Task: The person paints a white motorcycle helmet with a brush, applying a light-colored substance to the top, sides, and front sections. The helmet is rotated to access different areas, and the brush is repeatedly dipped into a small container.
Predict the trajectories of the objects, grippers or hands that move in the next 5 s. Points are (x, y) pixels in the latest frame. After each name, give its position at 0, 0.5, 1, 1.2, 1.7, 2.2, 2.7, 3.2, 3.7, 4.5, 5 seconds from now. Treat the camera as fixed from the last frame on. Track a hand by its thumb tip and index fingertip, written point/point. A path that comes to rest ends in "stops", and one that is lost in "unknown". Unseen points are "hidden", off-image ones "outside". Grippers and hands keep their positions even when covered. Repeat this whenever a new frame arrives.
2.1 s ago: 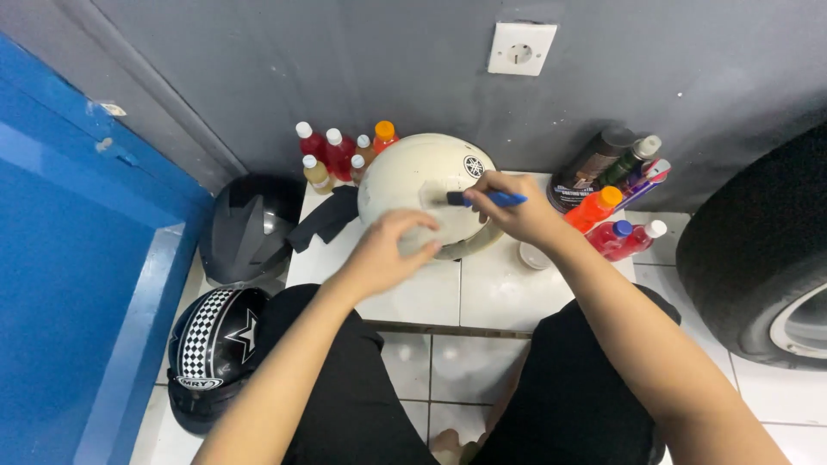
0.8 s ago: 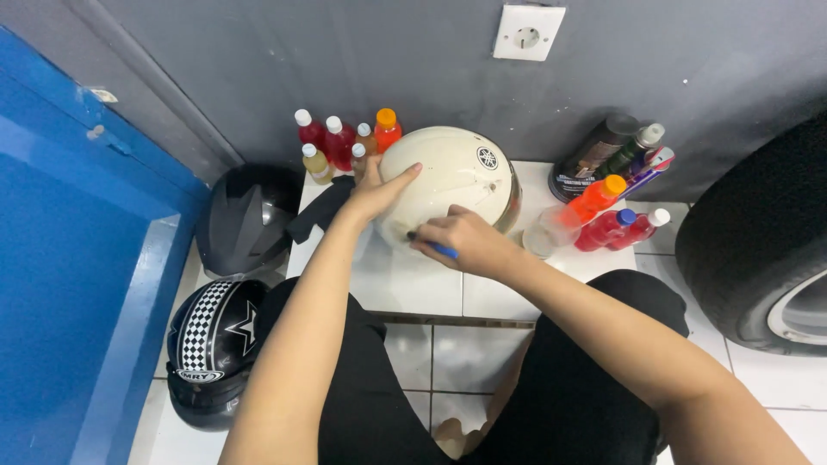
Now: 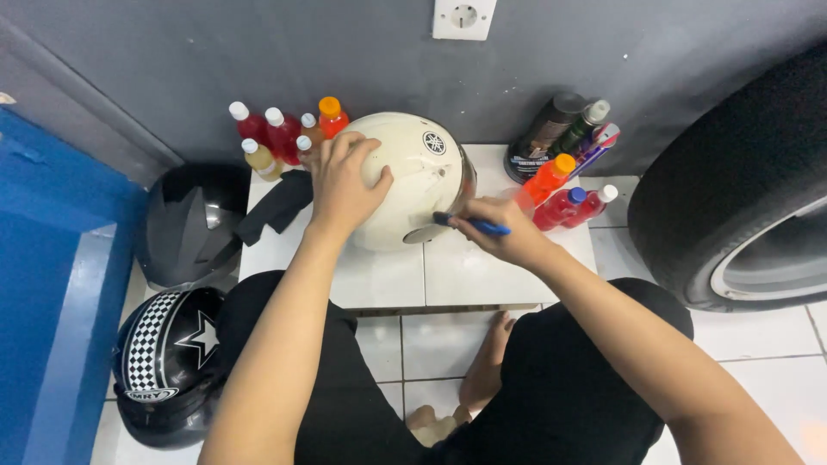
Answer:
white Yamaha motorcycle helmet: (403, 180) (402, 180) (399, 178) (399, 178) (401, 173) (393, 179) (392, 177) (395, 167) (395, 169) (380, 189) (377, 191)
blue-handled paintbrush: (464, 223) (496, 189) (546, 187) (531, 202) (515, 211) (512, 215) (511, 215) (510, 212) (508, 215) (510, 207) (512, 205)
left hand: (386, 171)/(379, 146) (388, 171)/(380, 149) (472, 269)/(473, 259) (492, 247)/(494, 236) (442, 206)/(411, 132) (355, 253)/(352, 266) (326, 236)/(362, 238) (337, 219)/(373, 222) (334, 216)/(366, 201) (312, 243)/(342, 211) (305, 242)/(330, 208)
right hand: (453, 220)/(462, 224) (484, 186)/(490, 189) (538, 175)/(549, 186) (529, 199)/(527, 192) (513, 219)/(507, 214) (512, 222)/(507, 219) (509, 223)/(505, 217) (509, 222)/(503, 217) (503, 223)/(496, 216) (512, 216)/(505, 206) (517, 217)/(506, 204)

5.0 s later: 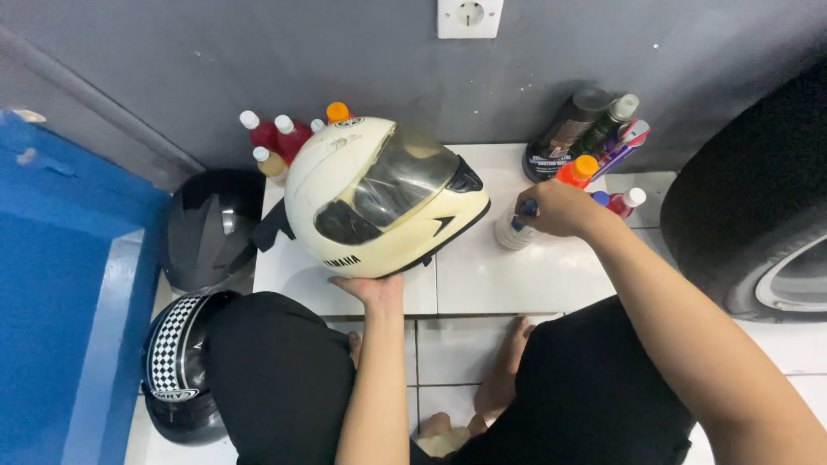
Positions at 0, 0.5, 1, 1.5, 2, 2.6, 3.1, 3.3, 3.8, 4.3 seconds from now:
white Yamaha motorcycle helmet: (382, 198) (385, 192) (379, 190) (377, 191) (385, 193) (396, 189) (397, 169) (389, 166) (400, 166) (396, 169)
blue-handled paintbrush: (525, 211) (524, 210) (527, 209) (531, 204) (536, 162) (447, 152) (409, 125) (408, 129) (430, 189) (408, 160)
left hand: (306, 253)/(334, 216) (310, 254)/(329, 227) (311, 245)/(333, 224) (324, 240)/(349, 224) (338, 238)/(362, 226) (355, 235)/(377, 227) (342, 187)/(391, 201) (381, 194)/(396, 192) (368, 199)/(382, 191) (365, 201)/(380, 192)
right hand: (530, 223)/(518, 208) (525, 217)/(517, 205) (528, 204)/(525, 195) (531, 194)/(530, 198) (568, 152)/(546, 165) (459, 194)/(450, 179) (403, 159)/(399, 148) (407, 157)/(405, 158) (434, 175)/(439, 183) (409, 154)/(417, 157)

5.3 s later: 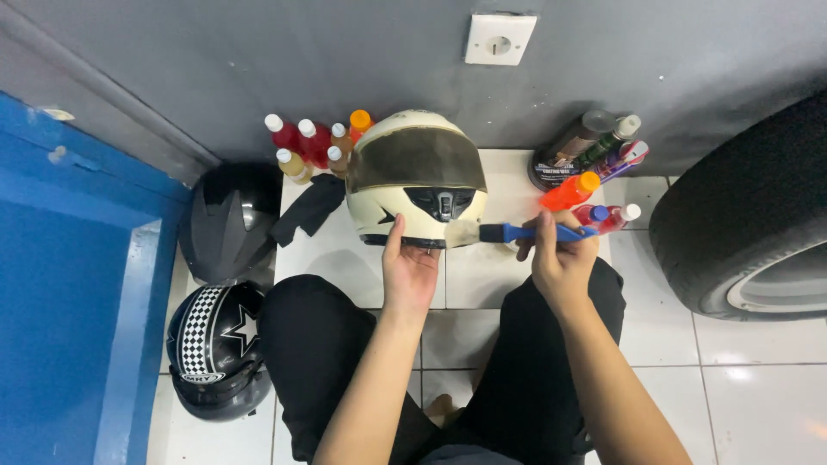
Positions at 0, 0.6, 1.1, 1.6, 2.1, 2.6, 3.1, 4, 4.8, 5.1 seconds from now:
white Yamaha motorcycle helmet: (416, 180) (403, 183) (402, 185) (409, 188) (398, 187) (389, 188) (396, 189) (400, 191) (405, 193) (409, 195)
blue-handled paintbrush: (519, 232) (500, 226) (493, 210) (506, 217) (476, 232) (498, 214) (487, 225) (479, 235) (483, 229) (494, 233)
left hand: (395, 209)/(407, 203) (339, 202)/(360, 191) (338, 200)/(360, 188) (401, 205)/(385, 202) (367, 213)/(363, 198) (345, 218)/(346, 200) (362, 221)/(363, 202) (378, 223)/(373, 202) (390, 229)/(381, 202) (395, 229)/(384, 201)
right hand: (545, 211)/(527, 229) (524, 215)/(507, 224) (518, 206)/(500, 210) (529, 199)/(511, 211) (490, 222)/(477, 228) (518, 210)/(500, 213) (503, 213)/(490, 222) (492, 221)/(479, 231) (499, 215)/(483, 223) (509, 220)/(493, 228)

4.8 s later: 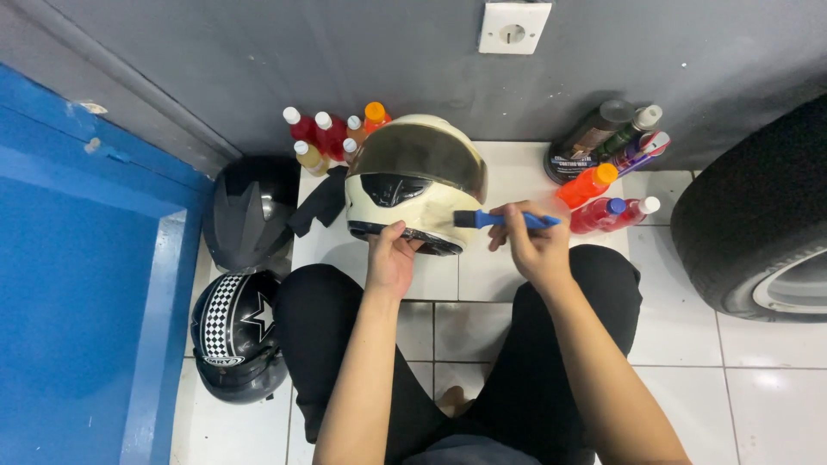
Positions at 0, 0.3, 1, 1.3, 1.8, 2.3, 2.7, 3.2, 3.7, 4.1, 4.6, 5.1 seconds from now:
white Yamaha motorcycle helmet: (416, 185) (419, 187) (425, 190) (423, 190) (426, 196) (429, 205) (440, 216) (436, 212) (426, 229) (425, 232) stops
blue-handled paintbrush: (491, 220) (502, 224) (500, 216) (497, 221) (502, 205) (482, 181) (466, 196) (493, 163) (489, 189) (504, 176) (493, 190) (464, 186)
left hand: (401, 220)/(392, 194) (405, 220)/(395, 192) (419, 219)/(412, 194) (416, 217)/(408, 194) (422, 222)/(421, 205) (437, 247)/(427, 218) (414, 236)/(407, 198) (417, 203)/(381, 143) (406, 223)/(385, 146) (402, 229)/(389, 151) (400, 237)/(391, 160) (406, 238)/(402, 163)
right hand: (507, 206)/(491, 214) (517, 210)/(502, 219) (513, 208)/(496, 216) (502, 210)/(490, 218) (521, 195)/(501, 203) (490, 174)/(476, 187) (475, 180)/(465, 198) (511, 150)/(492, 161) (506, 166)/(490, 184) (522, 159)/(503, 173) (504, 165)/(489, 183) (475, 171)/(460, 183)

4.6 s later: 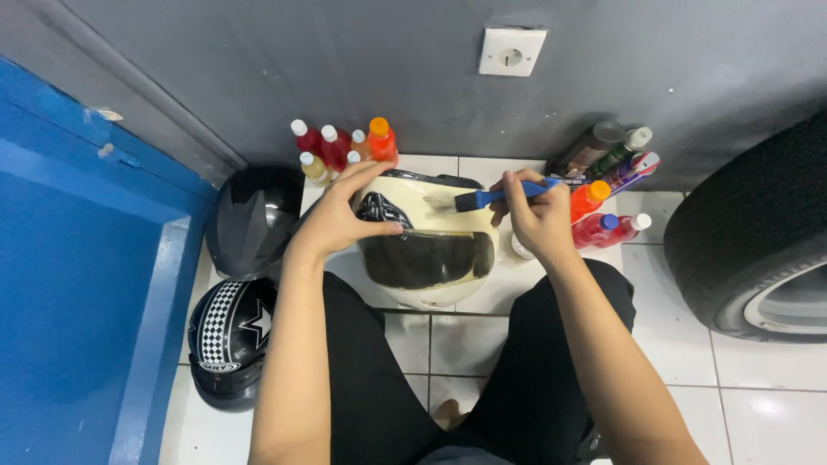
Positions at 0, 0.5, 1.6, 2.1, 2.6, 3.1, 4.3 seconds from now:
white Yamaha motorcycle helmet: (428, 239) (428, 240) (409, 240) (402, 240) (401, 238) (407, 239) (409, 241)
blue-handled paintbrush: (491, 196) (464, 192) (492, 192) (508, 202) (490, 205) (476, 200) (456, 204)
left hand: (402, 240)/(394, 167) (407, 241)/(405, 169) (366, 240)/(357, 175) (354, 246)/(343, 180) (353, 241)/(341, 177) (364, 240)/(353, 174) (375, 240)/(367, 171)
right hand: (502, 173)/(488, 190) (475, 178)/(460, 190) (507, 179)/(491, 191) (521, 182)/(510, 196) (502, 183)/(491, 200) (485, 182)/(473, 199) (467, 188)/(452, 204)

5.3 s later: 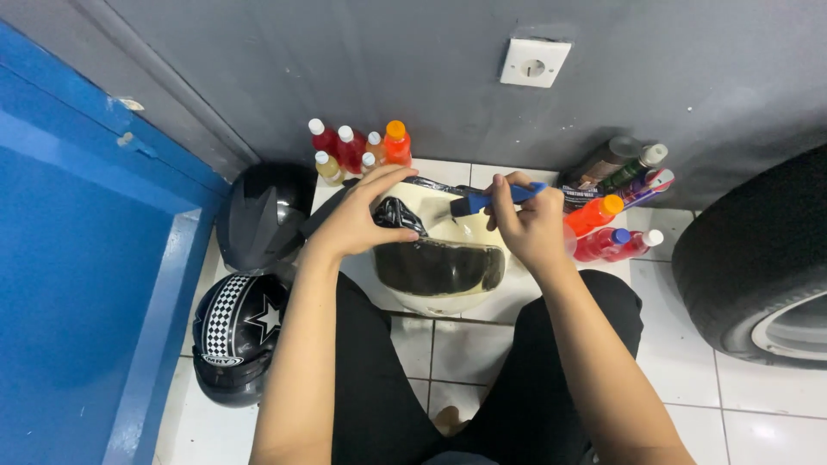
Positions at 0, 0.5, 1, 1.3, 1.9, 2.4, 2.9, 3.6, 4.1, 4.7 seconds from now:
white Yamaha motorcycle helmet: (438, 245) (425, 243) (415, 243) (411, 241) (414, 240) (417, 244) (418, 245) (421, 246) stops
blue-handled paintbrush: (485, 200) (488, 216) (512, 207) (512, 207) (510, 214) (515, 204) (517, 211) (488, 208) (500, 191) (475, 190)
left hand: (416, 244)/(417, 173) (389, 241)/(388, 174) (364, 244)/(359, 183) (357, 245)/(350, 183) (361, 243)/(356, 183) (366, 245)/(361, 184) (369, 244)/(367, 183) (377, 244)/(374, 182) (393, 247)/(388, 180) (395, 249)/(389, 182)
right hand: (499, 178)/(488, 196) (503, 198)/(489, 214) (530, 193)/(514, 205) (530, 193)/(513, 205) (529, 195)/(513, 209) (533, 193)/(518, 203) (534, 190)/(521, 205) (494, 195)/(482, 207) (521, 176)/(501, 187) (493, 173)/(474, 188)

